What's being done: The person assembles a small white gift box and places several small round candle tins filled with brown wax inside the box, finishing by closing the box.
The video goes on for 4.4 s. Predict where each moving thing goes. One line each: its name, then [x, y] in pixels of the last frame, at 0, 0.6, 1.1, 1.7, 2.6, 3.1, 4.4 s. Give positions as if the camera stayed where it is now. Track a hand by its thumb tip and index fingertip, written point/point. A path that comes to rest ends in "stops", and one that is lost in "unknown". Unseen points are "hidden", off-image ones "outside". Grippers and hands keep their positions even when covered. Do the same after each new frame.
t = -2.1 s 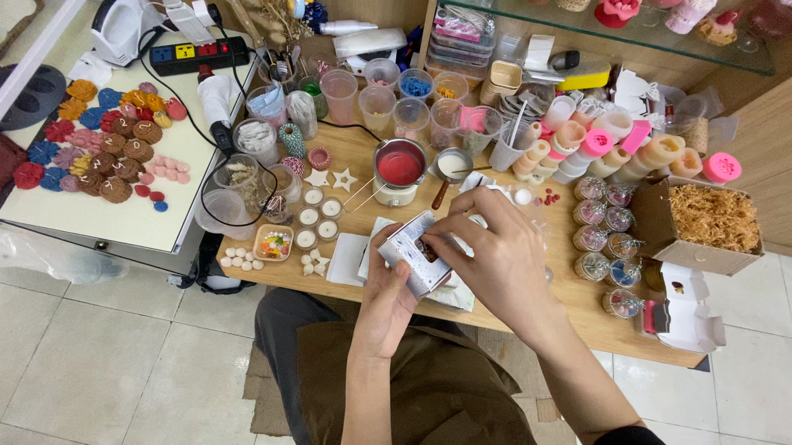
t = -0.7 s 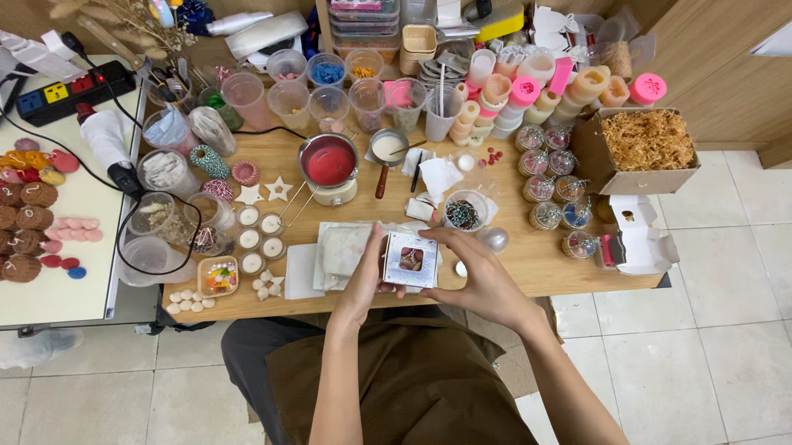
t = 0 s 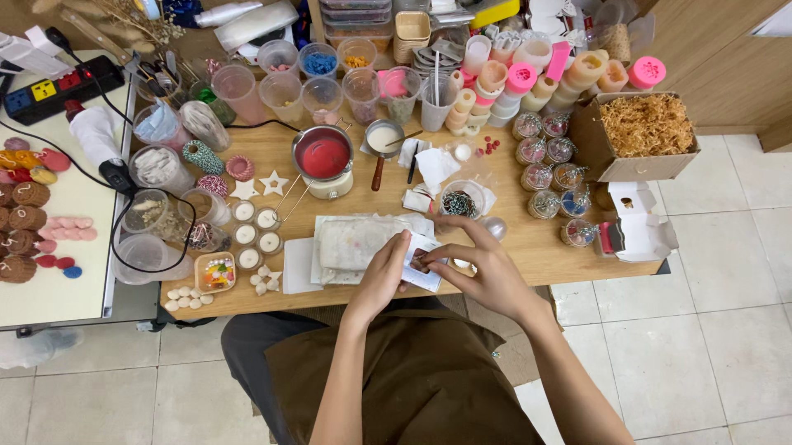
small assembled white gift box with window: [421, 261] [426, 269] [423, 267] [420, 265] [423, 258] [448, 256] [548, 234]
left hand: [405, 233]/[423, 247] [413, 240]/[419, 256] [406, 239]/[416, 249] [402, 238]/[412, 251] [422, 259]/[422, 243] [446, 251]/[426, 234] [450, 297]/[434, 285]
right hand: [433, 273]/[427, 258] [427, 271]/[428, 258] [417, 267]/[423, 222] [411, 261]/[415, 229] [427, 287]/[432, 229] [451, 281]/[463, 229] [532, 241]/[567, 243]

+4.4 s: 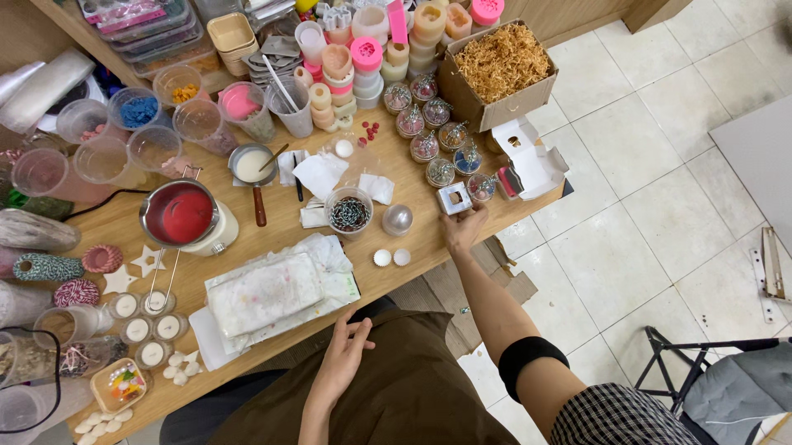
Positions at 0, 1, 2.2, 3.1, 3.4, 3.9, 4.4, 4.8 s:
white folding gift box with open lid: hidden hidden [358, 165] [177, 339] [171, 316] [199, 219] [222, 301] [221, 304]
flat white gift box blank: [527, 161] [528, 155] [329, 173] outside outside outside outside outside
left hand: [366, 320]/[354, 307] [347, 333]/[336, 320] [341, 328]/[284, 286] [158, 435]/[128, 411] outside/[101, 433] outside outside [203, 424]/[161, 439]
right hand: [441, 213]/[474, 202] [522, 182]/[526, 182] [419, 222]/[417, 221] [198, 342]/[201, 335] [201, 304]/[199, 304] [223, 274]/[230, 269] [227, 351]/[233, 339] [241, 384]/[243, 345]

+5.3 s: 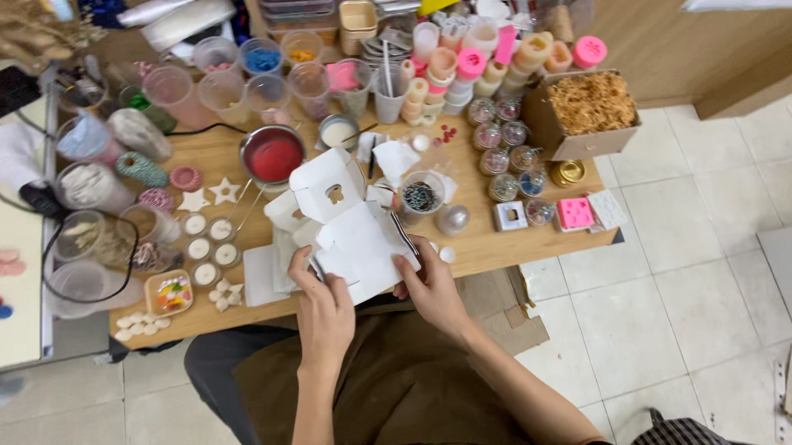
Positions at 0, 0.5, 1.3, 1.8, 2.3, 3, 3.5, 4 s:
white folding gift box with open lid: [295, 219] [295, 219] [295, 219] [307, 233] [308, 237] [303, 244] [297, 250] [316, 248]
flat white gift box blank: [353, 232] [533, 187] [600, 203] [588, 206] stops
left hand: [333, 274]/[305, 249] [389, 261]/[388, 239] [305, 309]/[300, 295] [313, 266]/[269, 260] [326, 278]/[294, 248] [321, 289]/[283, 274] [321, 291]/[267, 251] [330, 287]/[272, 246]
right hand: [396, 260]/[397, 241] [550, 227]/[550, 215] [574, 211]/[565, 220] [411, 244]/[415, 234] [348, 235]/[346, 215] [354, 228]/[346, 215] [333, 246]/[325, 219] [347, 256]/[341, 227]

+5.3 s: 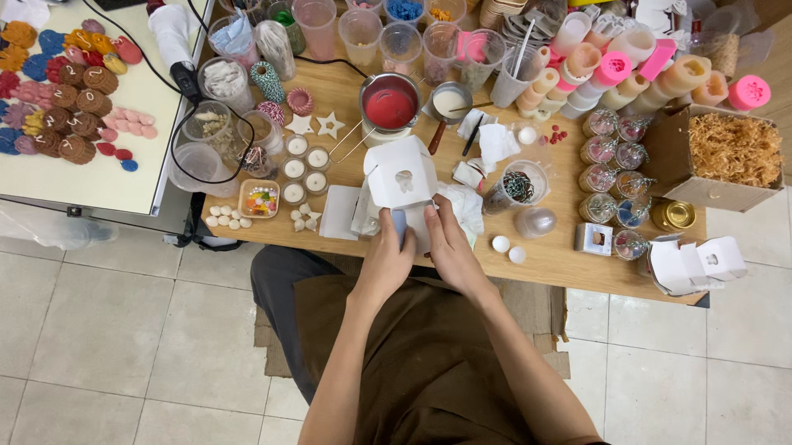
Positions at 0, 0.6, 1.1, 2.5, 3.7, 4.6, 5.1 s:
white folding gift box with open lid: [406, 200] [440, 213] [448, 219] [398, 201] [474, 170] stops
left hand: [407, 228]/[389, 204] [418, 223]/[413, 209] [451, 269]/[445, 202] [402, 258]/[399, 217] [501, 214]/[515, 177] [485, 225]/[490, 188] [469, 231]/[478, 193]
right hand: [431, 209]/[430, 198] [453, 205]/[446, 208] [457, 203]/[474, 167] [702, 177]/[729, 158] [760, 159]/[767, 160] [645, 223]/[643, 218] [631, 234]/[626, 233]

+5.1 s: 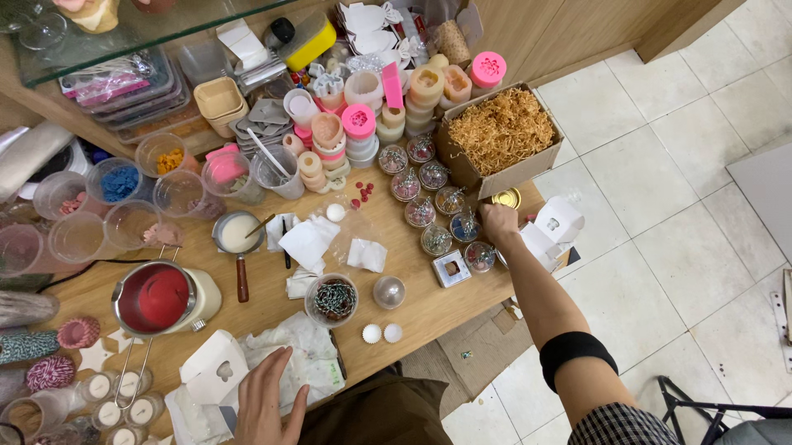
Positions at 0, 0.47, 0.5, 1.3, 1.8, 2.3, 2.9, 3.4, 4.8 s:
clump of tan shredded paper: hidden hidden hidden [549, 89] [602, 45] [512, 117] [421, 207] [391, 231] [352, 286]
left hand: [303, 388]/[285, 348] [319, 379]/[303, 341] [322, 378]/[307, 339] [307, 395]/[291, 359] [336, 357]/[317, 316] [343, 333]/[331, 301] [420, 207]/[429, 201] [389, 227]/[399, 216] [349, 286]/[356, 276]
right hand: [488, 216]/[485, 217] [516, 187]/[519, 181] [520, 180]/[523, 175] [541, 89]/[549, 83] [603, 47]/[609, 49] [523, 115]/[517, 108] [468, 212]/[475, 155] [544, 100]/[535, 109] [343, 301]/[334, 274]

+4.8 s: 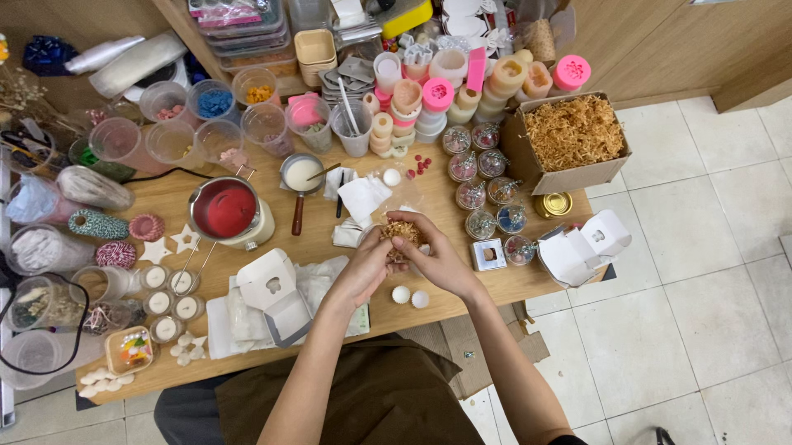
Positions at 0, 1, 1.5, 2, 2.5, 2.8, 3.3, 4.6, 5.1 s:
clump of tan shredded paper: [400, 235] [279, 328] hidden hidden hidden hidden hidden [268, 294] [273, 298]
left hand: [394, 236]/[401, 230] [264, 312]/[267, 279] [243, 335]/[276, 297] [237, 356]/[285, 311] [246, 358]/[291, 312] [282, 350]/[335, 319] [277, 342]/[315, 309] [260, 314]/[258, 302] [270, 309]/[269, 296]
right hand: [394, 242]/[389, 217] [281, 326]/[243, 305] [243, 354]/[206, 332] [237, 375]/[207, 345] [226, 420]/[196, 388] [237, 385]/[204, 355] [248, 360]/[220, 343] [280, 304]/[279, 289] [278, 303]/[276, 288]

